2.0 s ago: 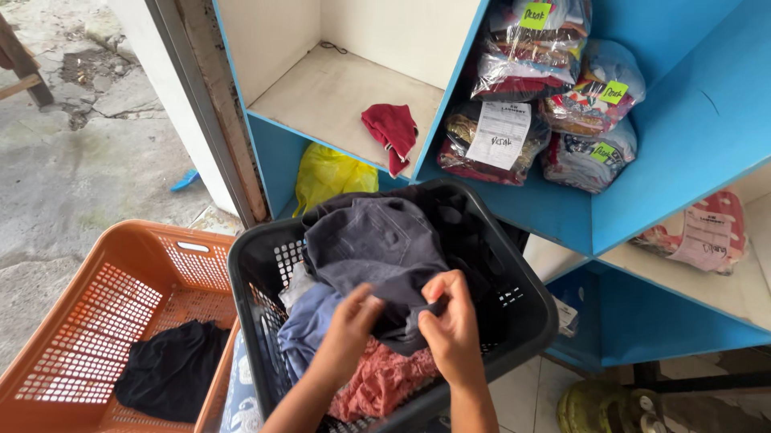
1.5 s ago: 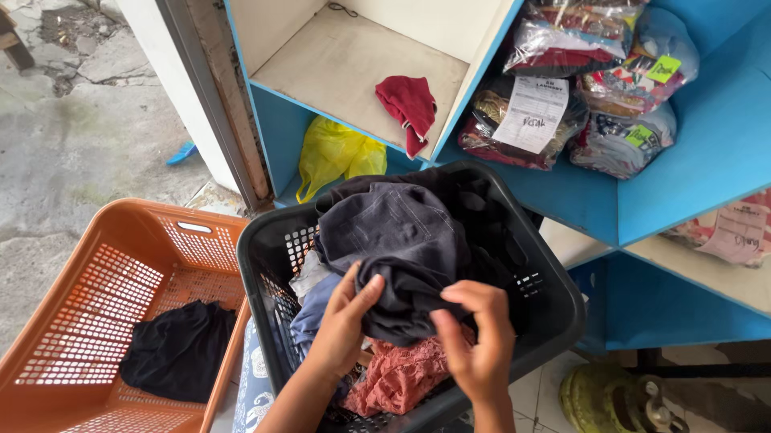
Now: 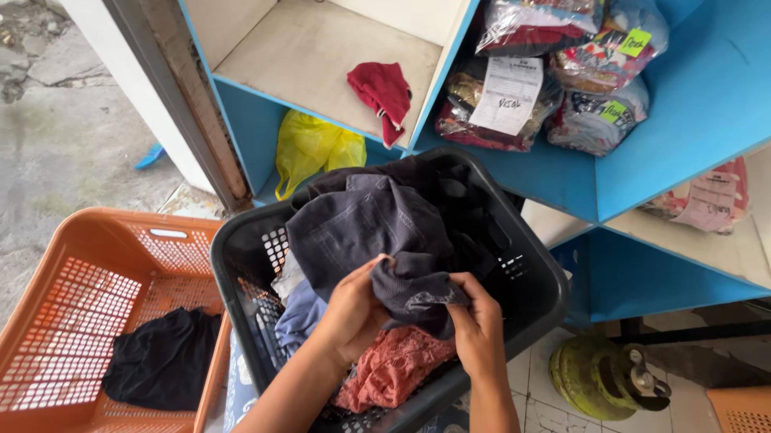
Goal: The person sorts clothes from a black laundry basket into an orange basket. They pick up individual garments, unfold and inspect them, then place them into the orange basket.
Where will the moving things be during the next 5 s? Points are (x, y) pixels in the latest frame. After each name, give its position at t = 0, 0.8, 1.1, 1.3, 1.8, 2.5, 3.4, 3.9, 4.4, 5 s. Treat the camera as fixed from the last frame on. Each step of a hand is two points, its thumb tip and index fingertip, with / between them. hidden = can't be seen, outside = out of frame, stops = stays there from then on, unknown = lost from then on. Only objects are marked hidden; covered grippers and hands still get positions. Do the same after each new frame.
dark grey trousers: (376, 247) (373, 244) (371, 242) (372, 236) (387, 248) (368, 244) (416, 283) (409, 258) (425, 294) (212, 294)
left hand: (379, 264)/(394, 265) (347, 250)/(374, 257) (351, 270)/(366, 266) (375, 309)/(381, 281) (325, 293)/(324, 278) (397, 298)/(395, 290) (402, 340)/(388, 280) (391, 320)/(379, 314) (352, 329)/(352, 270) (114, 341)/(125, 310)
right hand: (442, 291)/(435, 284) (415, 261)/(413, 261) (393, 298)/(406, 283) (380, 301)/(384, 293) (497, 284)/(486, 280) (441, 281)/(431, 269) (612, 314)/(612, 298) (395, 345)/(432, 279) (473, 298)/(475, 255) (399, 311)/(385, 284)

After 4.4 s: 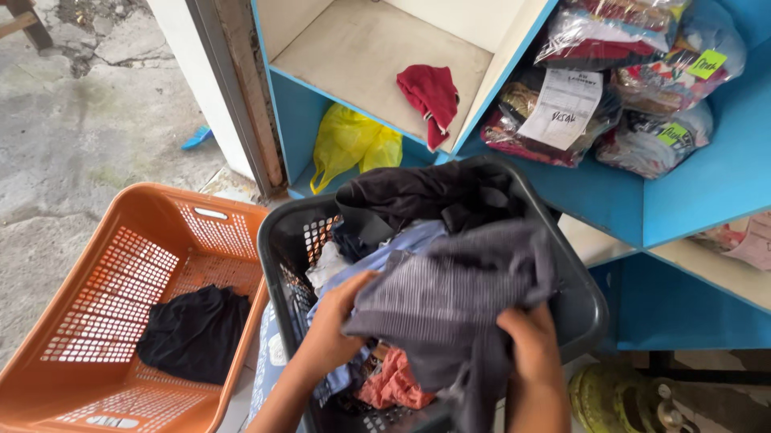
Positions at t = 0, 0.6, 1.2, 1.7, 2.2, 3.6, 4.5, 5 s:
dark grey trousers: (455, 301) (250, 277) (388, 219) (390, 237) (397, 247) (485, 296) (436, 284) (498, 303)
left hand: (380, 326)/(385, 268) (162, 311)/(174, 282) (385, 291)/(368, 234) (324, 254)/(314, 235) (379, 282)/(371, 253) (429, 299)/(420, 261) (387, 304)/(370, 237) (446, 292)/(449, 255)
right hand: (504, 310)/(509, 266) (423, 313)/(412, 285) (390, 282)/(399, 231) (457, 279)/(458, 264) (413, 265)/(409, 256) (559, 277)/(525, 278) (518, 270)/(509, 266) (608, 273)/(571, 259)

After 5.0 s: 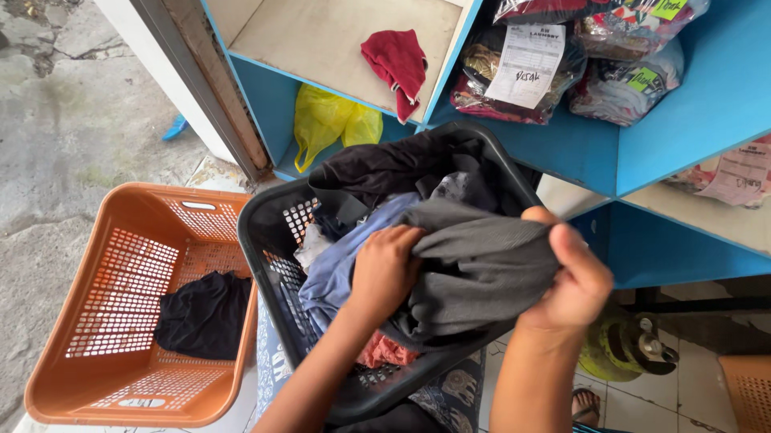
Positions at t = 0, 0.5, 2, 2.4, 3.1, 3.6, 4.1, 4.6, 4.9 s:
dark grey trousers: (472, 267) (432, 270) (429, 133) (407, 203) (403, 219) (405, 218) (412, 237) (408, 201) (380, 216)
left hand: (426, 260)/(425, 226) (394, 232)/(406, 215) (352, 138)/(318, 105) (421, 268)/(405, 241) (394, 257)/(409, 247) (411, 291)/(425, 261) (401, 281)/(381, 260) (266, 146)/(251, 140) (371, 209)/(377, 233)
right hand: (570, 230)/(537, 220) (434, 264)/(442, 254) (538, 187)/(542, 186) (458, 255)/(453, 263) (435, 283)/(436, 275) (433, 280)/(432, 268) (458, 282)/(464, 273) (609, 226)/(618, 221) (448, 242)/(460, 234)

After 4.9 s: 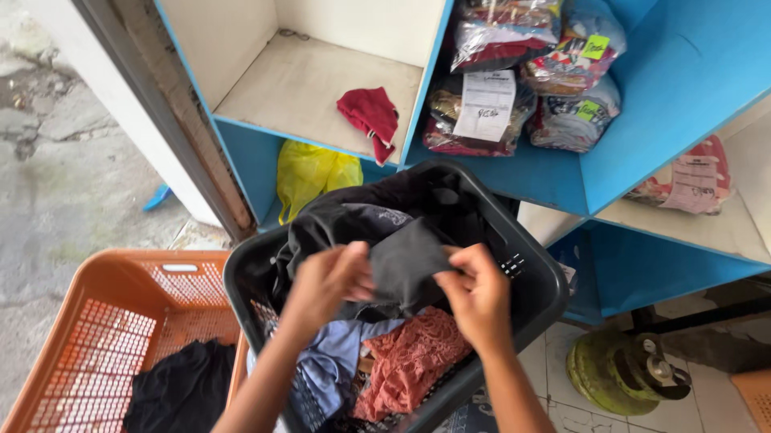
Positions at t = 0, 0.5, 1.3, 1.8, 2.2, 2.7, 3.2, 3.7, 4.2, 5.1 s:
dark grey trousers: (367, 253) (355, 259) (361, 261) (361, 262) (352, 260) (359, 269) (409, 254) (347, 259) (350, 264) (425, 287)
left hand: (358, 246)/(366, 271) (380, 278)/(388, 300) (386, 299)/(369, 287) (354, 272)/(376, 273) (381, 283)/(401, 273) (372, 318)/(370, 304) (333, 241)/(308, 231) (369, 289)/(377, 283) (406, 341)/(389, 310) (327, 300)/(320, 271)
right hand: (438, 272)/(448, 263) (417, 284)/(432, 273) (439, 267)/(432, 272) (428, 259)/(442, 259) (399, 317)/(395, 300) (446, 306)/(432, 292) (553, 239)/(559, 241) (411, 283)/(415, 260) (437, 284)/(423, 284) (652, 267)/(671, 262)

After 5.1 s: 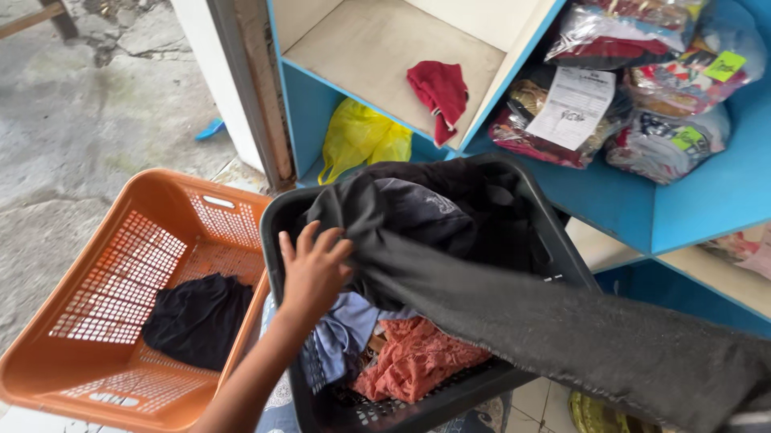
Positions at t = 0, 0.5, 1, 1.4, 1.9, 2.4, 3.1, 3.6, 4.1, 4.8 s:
dark grey trousers: (452, 283) (407, 249) (418, 295) (429, 289) (386, 282) (385, 254) (490, 296) (423, 295) (424, 292) (446, 263)
left hand: (350, 270)/(350, 240) (434, 283)/(427, 271) (412, 280)/(390, 275) (423, 329)/(413, 289) (306, 210)/(307, 187) (364, 216)/(338, 135) (414, 284)/(417, 242) (395, 282)/(422, 244) (387, 257)/(401, 227) (462, 310)/(422, 250)
right hand: (709, 327)/(732, 328) (426, 297)/(432, 260) (509, 363)/(463, 340) (452, 357)/(467, 277) (503, 267)/(507, 256) (433, 270)/(433, 258) (575, 268)/(566, 230) (435, 296)/(439, 282) (416, 301)/(422, 285) (504, 230)/(506, 247)

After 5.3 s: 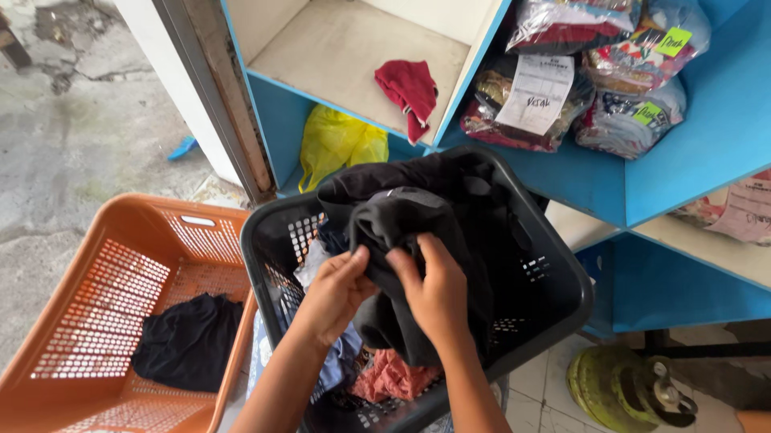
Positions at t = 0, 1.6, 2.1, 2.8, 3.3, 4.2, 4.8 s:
dark grey trousers: (416, 265) (432, 304) (457, 236) (387, 238) (382, 236) (389, 245) (457, 264)
left hand: (362, 249)/(384, 257) (384, 305)/(390, 289) (346, 155)/(340, 122) (380, 256)/(401, 255) (398, 289)/(407, 277) (383, 265)/(412, 270) (317, 226)/(334, 237)
right hand: (397, 253)/(411, 240) (482, 268)/(475, 264) (669, 264)/(669, 261) (429, 276)/(442, 270) (455, 260)/(447, 260) (425, 290)/(420, 274) (689, 284)/(670, 281)

